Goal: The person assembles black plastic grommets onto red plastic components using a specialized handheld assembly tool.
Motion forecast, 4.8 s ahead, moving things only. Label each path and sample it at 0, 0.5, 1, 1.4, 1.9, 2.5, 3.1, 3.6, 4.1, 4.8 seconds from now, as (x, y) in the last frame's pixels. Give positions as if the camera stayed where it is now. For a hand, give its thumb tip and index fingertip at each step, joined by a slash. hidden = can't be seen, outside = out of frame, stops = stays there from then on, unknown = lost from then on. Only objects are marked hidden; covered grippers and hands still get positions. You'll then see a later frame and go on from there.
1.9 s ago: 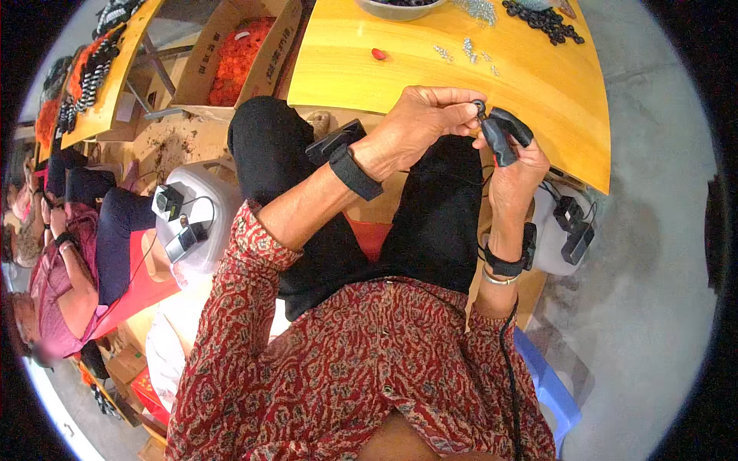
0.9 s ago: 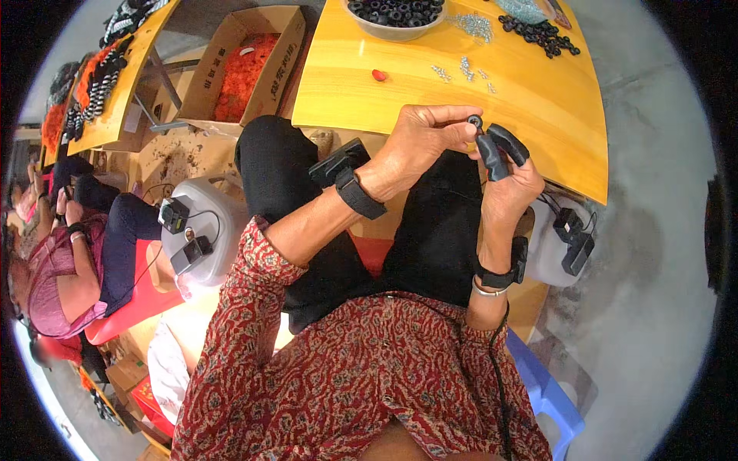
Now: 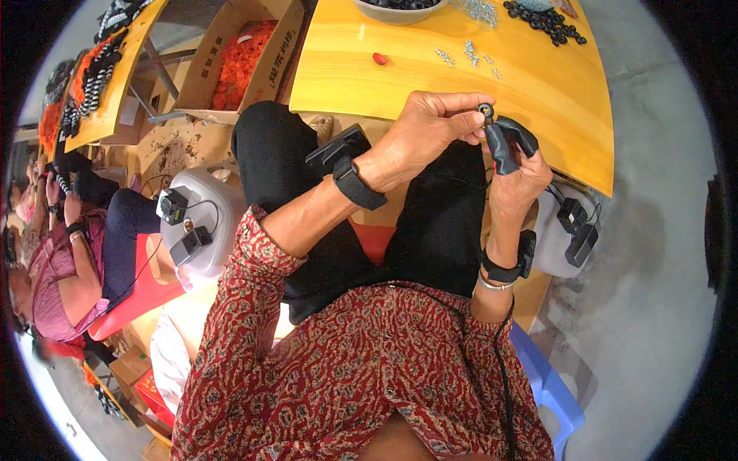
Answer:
black plastic ring grommet: (485, 111) (483, 115) (485, 116) (479, 118) (487, 145) (484, 146) (486, 160) (492, 160) (500, 162) (500, 169)
left hand: (480, 113)/(489, 104) (478, 116)/(488, 107) (484, 120)/(489, 110) (478, 120)/(486, 114) (486, 148)/(498, 145) (481, 154)/(485, 147) (484, 162)/(487, 134) (489, 146)/(500, 138) (485, 192)/(514, 146) (489, 205)/(517, 154)
right hand: (495, 135)/(501, 124) (492, 137)/(501, 125) (490, 140)/(499, 128) (484, 147)/(504, 121) (471, 163)/(492, 120) (467, 163)/(484, 133) (463, 171)/(474, 144) (473, 168)/(481, 146) (483, 170)/(493, 152) (486, 175)/(493, 159)

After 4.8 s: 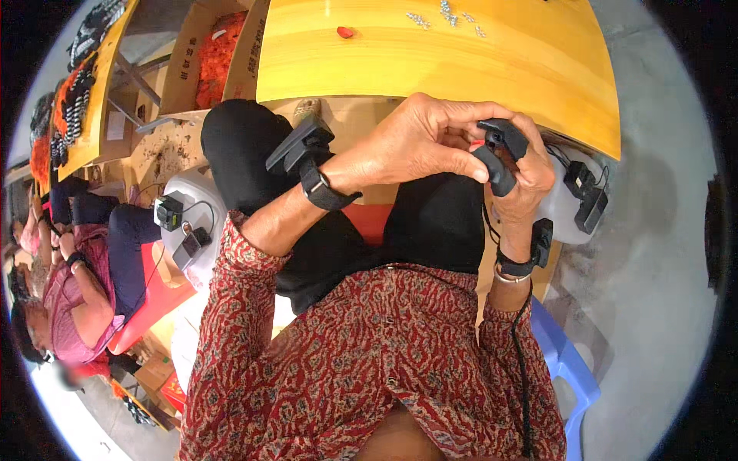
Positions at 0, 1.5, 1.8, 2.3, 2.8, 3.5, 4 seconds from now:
black plastic ring grommet: (494, 137) (495, 139) (497, 142) (495, 143) (479, 108) (464, 75) (448, 64)
left hand: (484, 180)/(512, 119) (480, 178)/(499, 116) (481, 179)/(499, 119) (480, 178)/(500, 121) (477, 108)/(487, 79) (451, 73)/(467, 66) (435, 62)/(451, 55)
right hand: (478, 146)/(484, 127) (476, 149)/(482, 133) (475, 154)/(488, 130) (477, 154)/(489, 134) (460, 124)/(471, 92) (465, 100)/(490, 81) (461, 90)/(478, 73)

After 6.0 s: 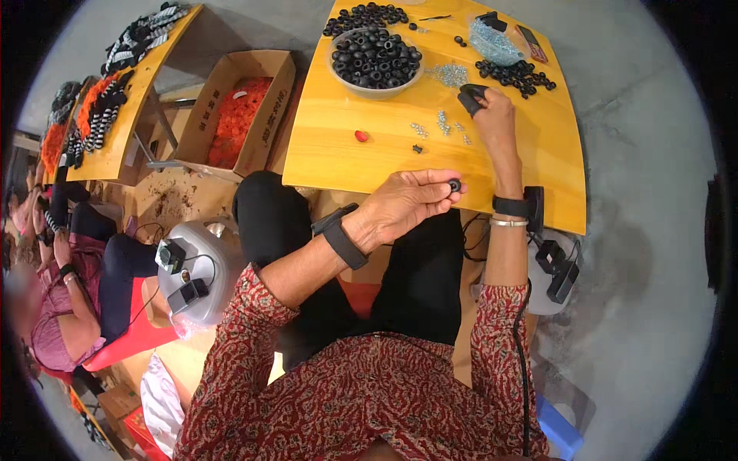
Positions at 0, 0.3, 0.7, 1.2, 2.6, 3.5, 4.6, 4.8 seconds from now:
right hand: (464, 97)/(470, 91) (465, 94)/(472, 91) (535, 115)/(537, 111) (538, 103)/(540, 108) (526, 107)/(530, 109) (517, 126)/(518, 117) (514, 130)/(517, 122) (515, 132)/(518, 126)

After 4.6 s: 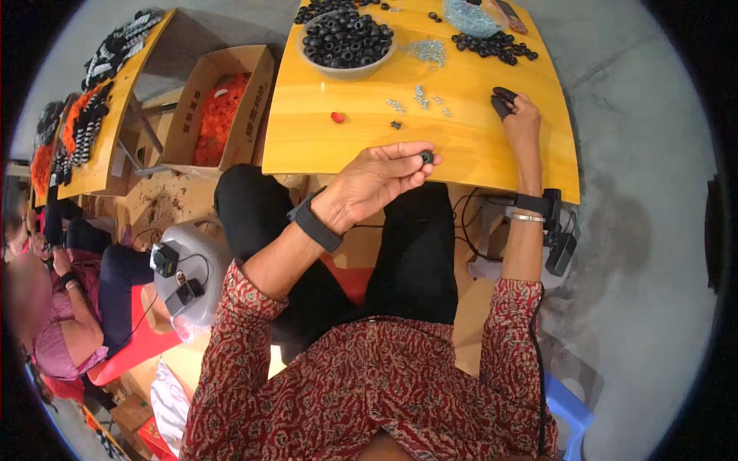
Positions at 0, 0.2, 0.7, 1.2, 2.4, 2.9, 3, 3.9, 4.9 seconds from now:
black plastic ring grommet: (427, 157) (428, 160) (428, 153) (429, 153) (442, 169) (442, 171) (442, 171) (436, 159) (440, 163)
small black plastic insert: hidden hidden (489, 110) (444, 155) (446, 171) stops
left hand: (415, 158)/(432, 147) (416, 159)/(432, 149) (415, 153)/(431, 142) (419, 155)/(432, 143) (430, 167)/(440, 162) (431, 169)/(441, 166) (430, 167)/(441, 164) (423, 152)/(438, 157) (425, 159)/(441, 157)
right hand: (498, 101)/(500, 93) (500, 103)/(502, 97) (496, 118)/(497, 104) (450, 167)/(457, 143) (452, 179)/(456, 161) (454, 181)/(454, 162) (454, 179)/(456, 162) (455, 179)/(464, 167) (455, 183)/(461, 168)

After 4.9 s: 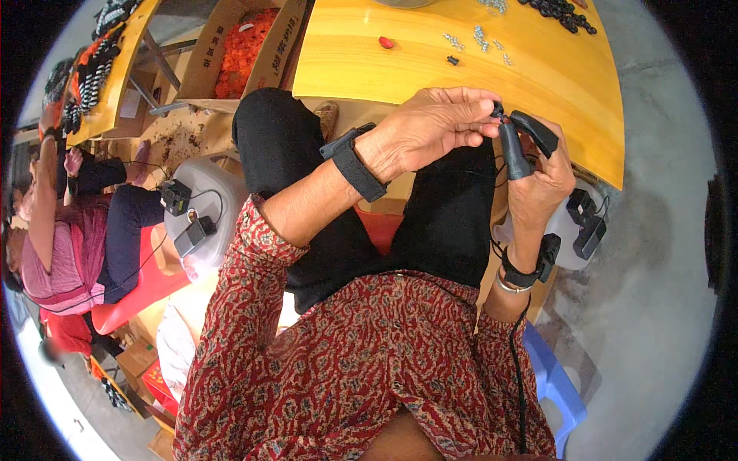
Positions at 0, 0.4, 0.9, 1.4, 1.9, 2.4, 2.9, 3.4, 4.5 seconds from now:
small black plastic insert: (505, 119) (505, 118) (504, 117) (502, 117) (501, 116) (502, 116) (503, 118) (501, 119) (490, 127)
left hand: (483, 102)/(497, 103) (487, 104)/(498, 105) (488, 109)/(500, 102) (493, 112)/(500, 100) (486, 108)/(497, 103) (483, 104)/(493, 100) (491, 112)/(499, 102) (494, 115)/(500, 104) (492, 118)/(497, 107)
right hand: (512, 134)/(521, 119) (510, 133)/(521, 119) (508, 131)/(520, 119) (506, 132)/(519, 120) (502, 130)/(518, 118) (504, 129)/(519, 118) (506, 133)/(519, 121) (504, 135)/(519, 125) (493, 139)/(513, 122)

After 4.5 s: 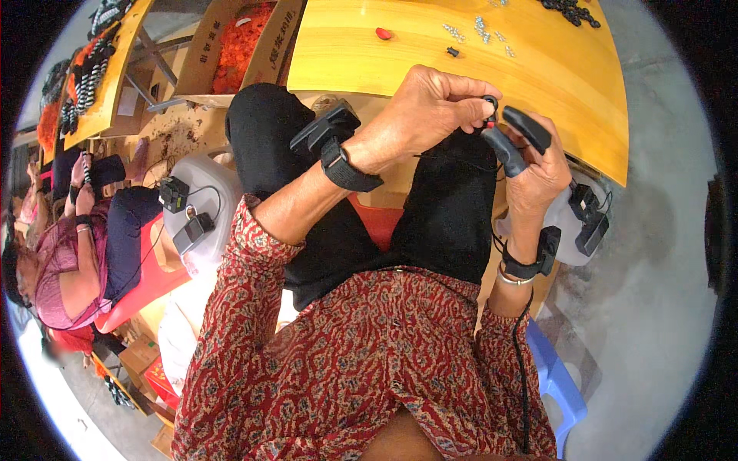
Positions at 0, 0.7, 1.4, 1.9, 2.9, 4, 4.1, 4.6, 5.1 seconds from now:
black plastic ring grommet: (490, 106) (492, 132) (503, 141) (504, 142) (518, 152) (594, 160) (625, 170) hidden hidden
left hand: (492, 111)/(497, 99) (494, 140)/(498, 116) (501, 131)/(513, 123) (500, 138)/(514, 121) (506, 186)/(528, 137) (499, 170)/(515, 125) (498, 175)/(516, 138) (503, 179)/(522, 155) (507, 171)/(526, 152)
right hand: (493, 133)/(514, 114) (486, 150)/(500, 126) (488, 152)/(506, 131) (487, 153)/(504, 132) (507, 161)/(521, 145) (581, 160)/(594, 150) (621, 174)/(628, 165) (639, 174)/(649, 170) (576, 52)/(577, 41)

